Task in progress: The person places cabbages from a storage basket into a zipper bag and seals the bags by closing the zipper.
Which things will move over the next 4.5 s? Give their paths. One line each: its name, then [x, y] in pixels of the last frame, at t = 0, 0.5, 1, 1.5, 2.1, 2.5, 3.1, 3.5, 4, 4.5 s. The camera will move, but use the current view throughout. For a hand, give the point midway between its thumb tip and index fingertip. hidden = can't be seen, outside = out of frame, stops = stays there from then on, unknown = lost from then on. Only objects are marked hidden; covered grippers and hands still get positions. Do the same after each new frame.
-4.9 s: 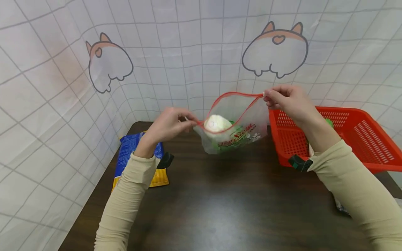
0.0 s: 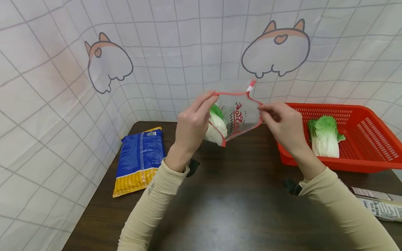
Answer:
clear zipper bag with red seal: [232, 117] [225, 133] [227, 135] [228, 135] [222, 137] stops
green and white napa cabbage: [215, 125] [215, 138] [215, 136] [218, 138] [208, 141] stops
left hand: [210, 104] [217, 129] [225, 130] [224, 131] [221, 129] [222, 130] stops
right hand: [256, 113] [248, 135] [247, 135] [249, 128] [247, 132] [256, 134] [301, 117] [318, 113] [328, 118] [321, 133]

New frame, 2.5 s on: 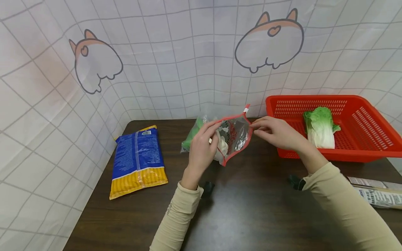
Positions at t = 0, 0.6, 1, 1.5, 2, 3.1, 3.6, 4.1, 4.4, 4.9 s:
green and white napa cabbage: [320, 128] [320, 128] [320, 128] [320, 128] [320, 128] [320, 131] [320, 131] [321, 128] [323, 125] [308, 111]
right hand: [251, 129] [296, 110] [313, 105] [324, 110] [316, 125] [317, 129] [317, 129] [312, 125] [313, 121] [306, 108]

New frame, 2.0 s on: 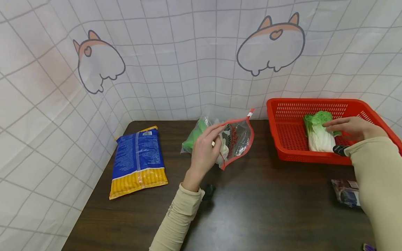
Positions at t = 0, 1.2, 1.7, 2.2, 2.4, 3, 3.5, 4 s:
green and white napa cabbage: [320, 132] [321, 133] [322, 133] [322, 130] [324, 127] [310, 113] [291, 108] [280, 118]
right hand: [317, 127] [317, 131] [317, 132] [313, 127] [313, 123] [306, 110] [293, 112] [287, 127]

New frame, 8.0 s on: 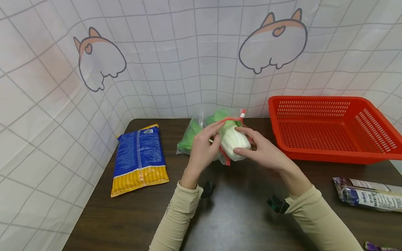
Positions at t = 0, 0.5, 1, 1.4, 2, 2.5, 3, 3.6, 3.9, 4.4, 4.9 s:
clear zipper bag with red seal: [212, 134] [210, 134] [214, 133] [212, 134] [220, 130] [223, 129] [222, 129] [223, 130] [222, 131] [222, 132] [219, 133]
green and white napa cabbage: [196, 139] [194, 143] [196, 143] [195, 142] [205, 135] [209, 134] [207, 133] [208, 133] [207, 134] [204, 135] [202, 137]
green and white napa cabbage: [229, 135] [228, 133] [228, 134] [229, 135] [234, 125] [234, 133] [233, 133] [234, 129] [234, 128] [232, 127] [228, 125]
left hand: [221, 128] [223, 131] [224, 133] [223, 132] [225, 132] [215, 127] [222, 131] [223, 131] [222, 131] [227, 134] [230, 136]
right hand: [234, 138] [236, 136] [238, 140] [238, 140] [247, 131] [241, 139] [240, 140] [240, 140] [240, 139] [237, 139] [234, 139]

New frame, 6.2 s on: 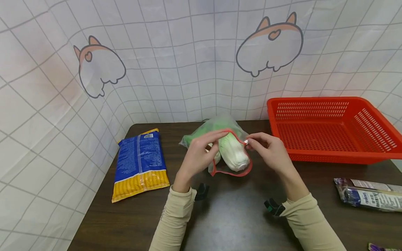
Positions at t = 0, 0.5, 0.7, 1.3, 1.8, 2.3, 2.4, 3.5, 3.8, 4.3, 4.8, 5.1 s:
clear zipper bag with red seal: [220, 144] [226, 142] [224, 141] [223, 128] [230, 131] [231, 136] [231, 136] [229, 138] stops
green and white napa cabbage: [202, 144] [210, 148] [209, 149] [206, 136] [213, 143] [212, 146] [212, 146] [208, 147] [208, 147] [211, 150] [214, 153] [214, 152]
green and white napa cabbage: [231, 147] [229, 145] [230, 143] [228, 131] [238, 123] [245, 139] [245, 139] [243, 143] [243, 142] stops
left hand: [221, 136] [215, 148] [215, 148] [195, 130] [188, 117] [190, 107] [193, 105] [257, 118] [258, 119] [258, 118] [248, 118] [246, 119]
right hand: [246, 139] [254, 127] [255, 125] [259, 118] [270, 107] [267, 113] [267, 113] [261, 119] [260, 120] [261, 119] [263, 118] [264, 118]

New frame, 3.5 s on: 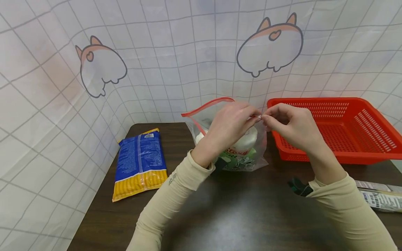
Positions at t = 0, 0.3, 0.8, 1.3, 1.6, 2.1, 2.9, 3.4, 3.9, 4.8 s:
clear zipper bag with red seal: [229, 138] [229, 138] [227, 138] [227, 138] [228, 138] [228, 139] [235, 140] [240, 140] [242, 139] hidden
green and white napa cabbage: [209, 146] [208, 146] [211, 149] [214, 152] [214, 152] [212, 150] [214, 147] [218, 146] [220, 146] hidden
green and white napa cabbage: [243, 143] [243, 142] [241, 142] [241, 142] [240, 141] [240, 141] [247, 138] [252, 138] [255, 137] hidden
left hand: [257, 118] [258, 119] [258, 118] [248, 119] [246, 119] [237, 120] [218, 116] [204, 115] [196, 115] unknown
right hand: [261, 119] [260, 120] [261, 119] [263, 119] [264, 119] [268, 119] [278, 117] [287, 117] [292, 118] unknown

